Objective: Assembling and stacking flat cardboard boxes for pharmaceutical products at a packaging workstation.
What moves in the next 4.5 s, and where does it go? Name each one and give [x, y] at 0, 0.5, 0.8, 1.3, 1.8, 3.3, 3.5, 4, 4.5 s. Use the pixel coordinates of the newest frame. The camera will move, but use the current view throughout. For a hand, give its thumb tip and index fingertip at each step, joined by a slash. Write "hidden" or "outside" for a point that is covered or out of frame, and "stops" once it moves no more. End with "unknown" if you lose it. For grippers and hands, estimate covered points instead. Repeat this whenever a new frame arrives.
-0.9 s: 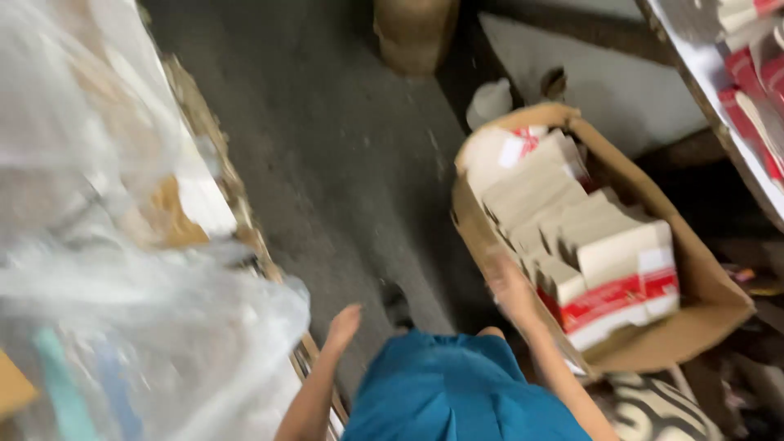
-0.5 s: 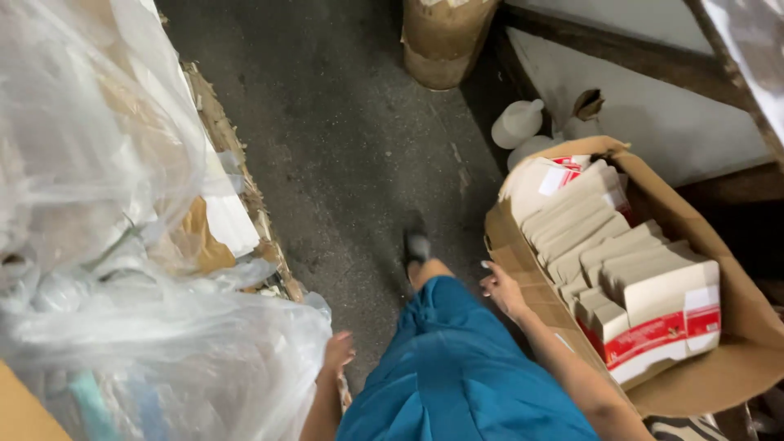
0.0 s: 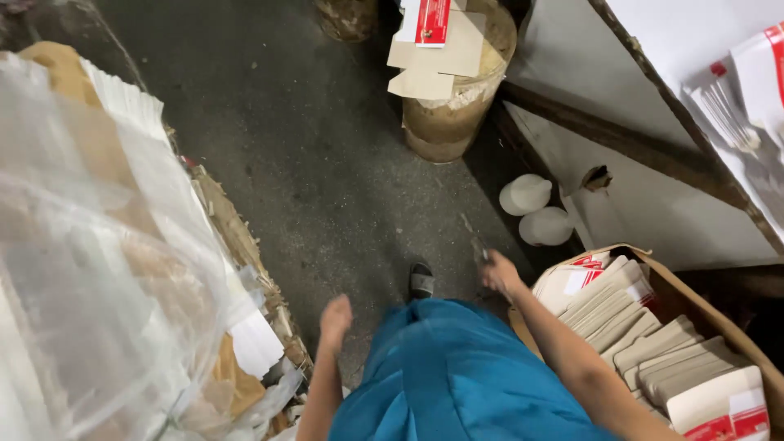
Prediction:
left hand: [353, 309]/[351, 296] [380, 307]/[386, 308] [394, 293]/[396, 290] [406, 302]/[410, 299] [415, 308]/[419, 308] [390, 265]/[391, 260] [382, 253]/[380, 249] [355, 204]/[353, 199] [349, 141]/[349, 142]
right hand: [482, 274]/[483, 256] [538, 330]/[537, 319] [512, 395]/[513, 391] [449, 430]/[456, 427] [427, 437]/[436, 437] [509, 324]/[509, 317] [517, 292]/[519, 285] [470, 189]/[473, 176] [444, 180]/[450, 177]

